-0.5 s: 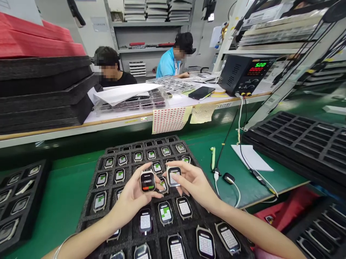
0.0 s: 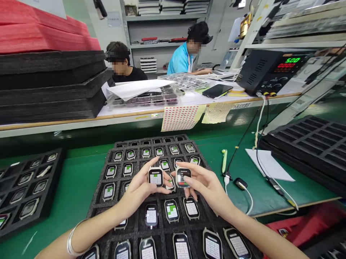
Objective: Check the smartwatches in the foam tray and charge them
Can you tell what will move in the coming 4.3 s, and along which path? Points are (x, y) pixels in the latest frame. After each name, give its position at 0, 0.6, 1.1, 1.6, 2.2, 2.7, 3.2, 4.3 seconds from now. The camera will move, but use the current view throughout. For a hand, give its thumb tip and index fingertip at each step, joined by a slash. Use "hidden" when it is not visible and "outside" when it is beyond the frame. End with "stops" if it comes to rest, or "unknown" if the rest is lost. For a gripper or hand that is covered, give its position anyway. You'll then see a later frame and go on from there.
silver smartwatch: (156, 177) (154, 176) (153, 176) (154, 174) (168, 178) (184, 183) stops
silver smartwatch: (183, 177) (182, 177) (184, 183) (181, 181) (202, 176) (205, 183) stops
silver smartwatch: (191, 207) (191, 207) (191, 207) (191, 207) (191, 207) (191, 207) (195, 217) (169, 184)
silver smartwatch: (219, 207) (219, 207) (219, 207) (219, 207) (219, 207) (219, 207) (217, 211) (200, 187)
left hand: (158, 181)/(160, 157) (162, 184)/(159, 156) (160, 176)/(162, 163) (163, 181)/(159, 157) (177, 189)/(175, 166) (194, 194)/(191, 180) (188, 219)/(192, 209) (170, 199)/(176, 173)
right hand: (182, 176)/(176, 163) (182, 184)/(177, 164) (184, 177)/(176, 169) (182, 189)/(176, 168) (202, 183)/(196, 168) (224, 215)/(217, 202) (221, 225)/(215, 202) (201, 180)/(193, 173)

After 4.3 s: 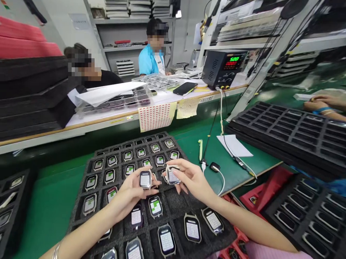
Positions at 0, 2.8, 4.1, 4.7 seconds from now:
silver smartwatch: (145, 179) hidden (117, 180) (139, 181)
silver smartwatch: (173, 175) hidden (166, 169) (165, 173)

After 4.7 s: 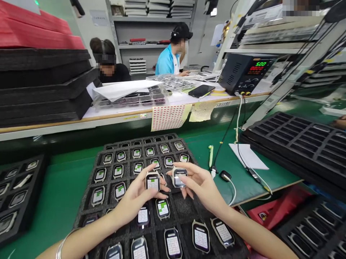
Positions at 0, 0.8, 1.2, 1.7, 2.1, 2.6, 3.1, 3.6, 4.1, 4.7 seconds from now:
silver smartwatch: (153, 183) (149, 181) (148, 181) (154, 183) (176, 200) (181, 204) (179, 203) stops
silver smartwatch: (180, 177) (177, 182) (175, 185) (185, 191) (204, 198) (201, 197) stops
purple smartwatch: (143, 215) (143, 215) (143, 215) (143, 215) (142, 215) (141, 215) (141, 215) (130, 178) (136, 180) (139, 182)
silver smartwatch: (163, 208) (163, 208) (163, 208) (163, 208) (163, 208) (163, 208) (158, 207) (161, 182) (162, 180) (161, 186)
left hand: (157, 185)/(158, 163) (157, 186)/(156, 162) (155, 180)/(157, 165) (165, 194)/(159, 164) (180, 212)/(181, 188) (161, 216)/(162, 199) (139, 222)/(140, 207) (134, 192)/(135, 169) (142, 190)/(145, 168) (143, 185)/(147, 170)
right hand: (178, 175)/(173, 164) (179, 179)/(171, 168) (179, 196)/(170, 169) (186, 206)/(177, 175) (205, 206)/(194, 187) (189, 211)/(178, 199) (165, 218)/(160, 202) (162, 197)/(157, 173) (160, 178)/(158, 171) (164, 184)/(157, 176)

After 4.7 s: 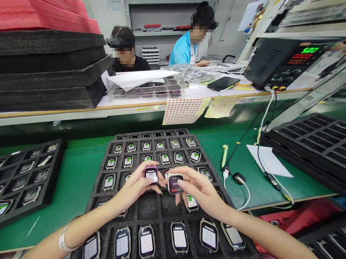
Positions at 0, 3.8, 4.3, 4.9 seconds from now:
purple smartwatch: (151, 176) (149, 177) (149, 178) (142, 172)
silver smartwatch: (175, 183) hidden hidden (182, 164)
left hand: (155, 179)/(159, 165) (155, 180)/(158, 157) (158, 189)/(157, 156) (153, 178)/(149, 151)

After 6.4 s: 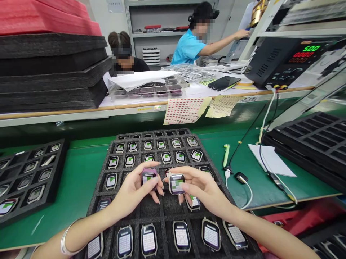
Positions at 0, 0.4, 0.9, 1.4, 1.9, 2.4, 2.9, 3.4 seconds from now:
purple smartwatch: (149, 177) (150, 179) (150, 197) (147, 200) stops
silver smartwatch: (177, 184) (175, 186) (169, 200) stops
purple smartwatch: (104, 204) (104, 204) (104, 204) (104, 204) (101, 204) (99, 182) (123, 167) (132, 170)
silver smartwatch: hidden hidden (122, 200) (122, 200) (121, 202) (125, 186) (155, 172) (161, 170)
left hand: (157, 178)/(160, 163) (160, 188)/(158, 159) (155, 212)/(159, 180) (100, 207)/(108, 202) (97, 211)/(100, 202) (102, 194)/(102, 173) (130, 180)/(130, 153) (135, 167)/(139, 156)
right hand: (179, 184)/(170, 171) (176, 197)/(168, 173) (175, 211)/(162, 190) (157, 204)/(144, 198) (125, 210)/(124, 195) (127, 198)/(121, 179) (153, 186)/(150, 161) (162, 174)/(156, 158)

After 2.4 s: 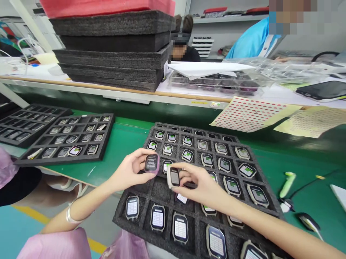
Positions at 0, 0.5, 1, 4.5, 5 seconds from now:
purple smartwatch: (152, 163) (179, 159) (185, 164) hidden (193, 168)
silver smartwatch: (174, 177) (213, 177) (220, 177) (240, 188) (229, 187)
left hand: (155, 175)/(156, 156) (187, 174)/(187, 147) (191, 163)/(196, 153) unknown
right hand: (174, 188)/(169, 168) (210, 190)/(203, 163) (222, 181)/(211, 161) (248, 210)/(232, 170) (230, 194)/(221, 168)

